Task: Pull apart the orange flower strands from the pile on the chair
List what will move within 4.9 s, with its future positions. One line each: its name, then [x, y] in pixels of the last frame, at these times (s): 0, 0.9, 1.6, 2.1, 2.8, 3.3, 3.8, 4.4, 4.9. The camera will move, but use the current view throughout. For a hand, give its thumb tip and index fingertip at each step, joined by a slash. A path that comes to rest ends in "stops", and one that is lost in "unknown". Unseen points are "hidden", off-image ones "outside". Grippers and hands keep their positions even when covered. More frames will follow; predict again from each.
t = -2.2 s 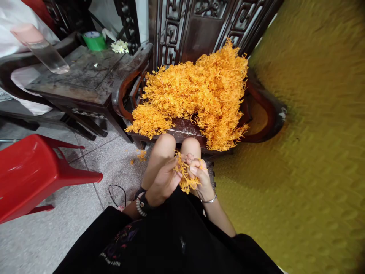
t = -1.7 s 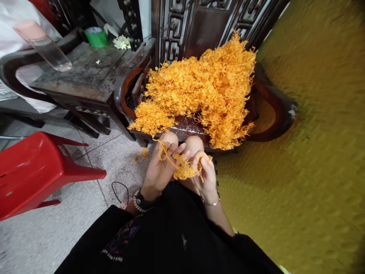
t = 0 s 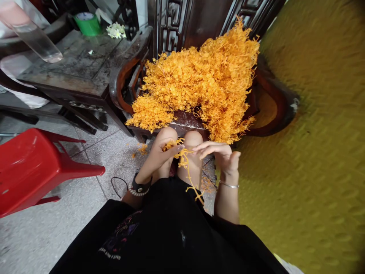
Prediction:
orange flower strand: [184, 158] [188, 181] [179, 178] [178, 177] [185, 191] [178, 170] [178, 175] [175, 176] [179, 184]
left hand: [184, 145]/[175, 154] [176, 146]/[170, 161] [178, 150]/[168, 162] [177, 159]/[168, 167] [165, 155]/[165, 173] [162, 146]/[171, 150] [177, 163]/[174, 171] [178, 161]/[169, 172] [165, 162]/[160, 177]
right hand: [236, 153]/[199, 162] [174, 168]/[172, 164] [166, 171]/[172, 177] [168, 166]/[171, 176] [190, 177]/[193, 188] [187, 164]/[184, 175] [178, 170]/[183, 177] [177, 164]/[188, 175] [192, 172]/[206, 182]

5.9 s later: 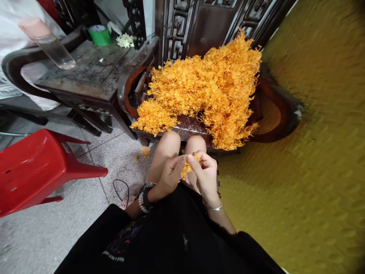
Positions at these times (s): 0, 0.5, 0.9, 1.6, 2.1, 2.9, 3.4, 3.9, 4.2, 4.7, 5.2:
orange flower strand: [188, 165] [188, 170] [191, 174] [179, 164] [179, 163] [184, 165] [184, 172] [182, 183] [182, 174] [187, 173] [182, 178]
left hand: [185, 156]/[188, 173] [193, 169]/[186, 182] [190, 161]/[185, 176] [169, 146]/[171, 151] [177, 149]/[180, 162] [184, 158]/[185, 167] [184, 160]/[181, 170] [177, 161]/[172, 176] [171, 154]/[173, 162] [190, 171]/[190, 165] [187, 166]/[185, 171]
right hand: [189, 155]/[193, 166] [194, 155]/[197, 169] [237, 139]/[220, 155] [184, 148]/[185, 145] [181, 152]/[178, 156] [190, 149]/[188, 155] [189, 153]/[191, 165] [196, 151]/[199, 168] [199, 145]/[198, 162] [207, 144]/[196, 145] [208, 147]/[209, 160]

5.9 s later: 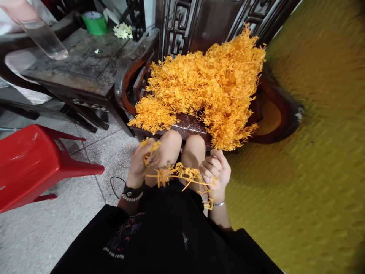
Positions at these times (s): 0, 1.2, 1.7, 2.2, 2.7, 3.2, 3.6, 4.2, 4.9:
orange flower strand: [182, 174] [187, 163] [201, 142] [194, 136] [187, 153] [180, 173] [182, 194] [176, 165] [189, 153]
left hand: [151, 142]/[148, 150] [161, 109]/[150, 98] [181, 129]/[189, 128] [199, 151]/[194, 136] [188, 152]/[188, 153] [194, 162]/[191, 164] [193, 183]/[181, 182] [141, 139]/[141, 145] [191, 164]/[189, 172]
right hand: [217, 150]/[219, 160] [218, 143]/[218, 152] [229, 130]/[236, 137] [221, 130]/[230, 131] [235, 140]/[223, 134] [194, 165]/[192, 167] [201, 179]/[199, 187] [206, 161]/[202, 173] [199, 158]/[195, 162]

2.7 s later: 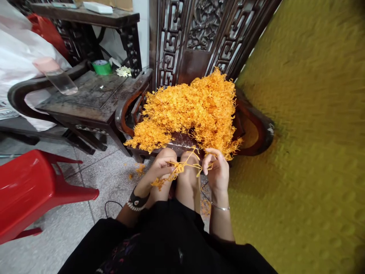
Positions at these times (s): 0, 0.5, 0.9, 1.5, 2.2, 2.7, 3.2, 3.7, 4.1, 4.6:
orange flower strand: [178, 168] [172, 188] [174, 208] [168, 180] [180, 168] [184, 161] [183, 178] [189, 178] [178, 178] [167, 182]
left hand: [178, 167]/[179, 168] [184, 176]/[183, 178] [182, 195]/[173, 196] [135, 157]/[136, 163] [182, 178]/[181, 186] [186, 180]/[185, 188] [183, 182]/[185, 190] [167, 182]/[164, 199] [154, 165]/[157, 168] unknown
right hand: [216, 154]/[206, 150] [184, 179]/[183, 181] [190, 192]/[191, 201] [193, 174]/[192, 186] [188, 172]/[185, 176] [192, 168]/[188, 176] [191, 175]/[194, 191] [193, 173]/[195, 192] [184, 182]/[179, 187] [180, 176]/[177, 182]

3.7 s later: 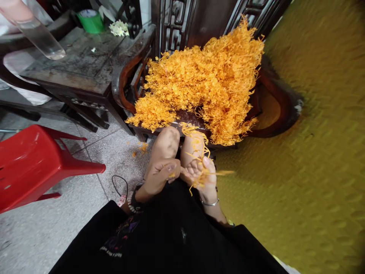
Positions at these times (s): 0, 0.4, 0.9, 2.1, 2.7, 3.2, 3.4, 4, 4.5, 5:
orange flower strand: [197, 158] [185, 158] [172, 161] [179, 160] [187, 169] [183, 165] [189, 159] [191, 157] [194, 155] [183, 151]
left hand: [173, 161]/[170, 178] [159, 143]/[162, 147] unknown
right hand: [203, 153]/[202, 172] [191, 162]/[186, 167] [186, 156]/[183, 162] [189, 171]/[184, 156] [190, 155]/[187, 161] [193, 153]/[193, 158] [202, 148]/[201, 161] [187, 157]/[180, 156] [189, 154]/[186, 154] [183, 157]/[184, 151]

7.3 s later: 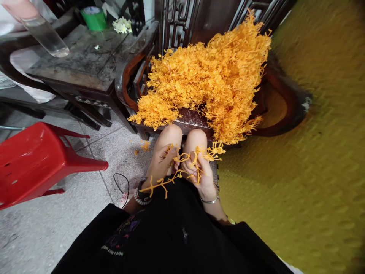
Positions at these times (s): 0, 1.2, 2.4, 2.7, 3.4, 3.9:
orange flower strand: [191, 162] [186, 160] [184, 165] [184, 164] [180, 163] [188, 172]
left hand: [176, 148]/[177, 157] [181, 150]/[178, 159] [178, 153]/[173, 163] [186, 162]/[178, 162] [177, 152]/[173, 163] [175, 152]/[172, 162]
right hand: [198, 151]/[196, 164] [181, 152]/[178, 160] [175, 161]/[182, 168] [179, 162]/[180, 166] [178, 156]/[178, 161] [195, 163]/[198, 171]

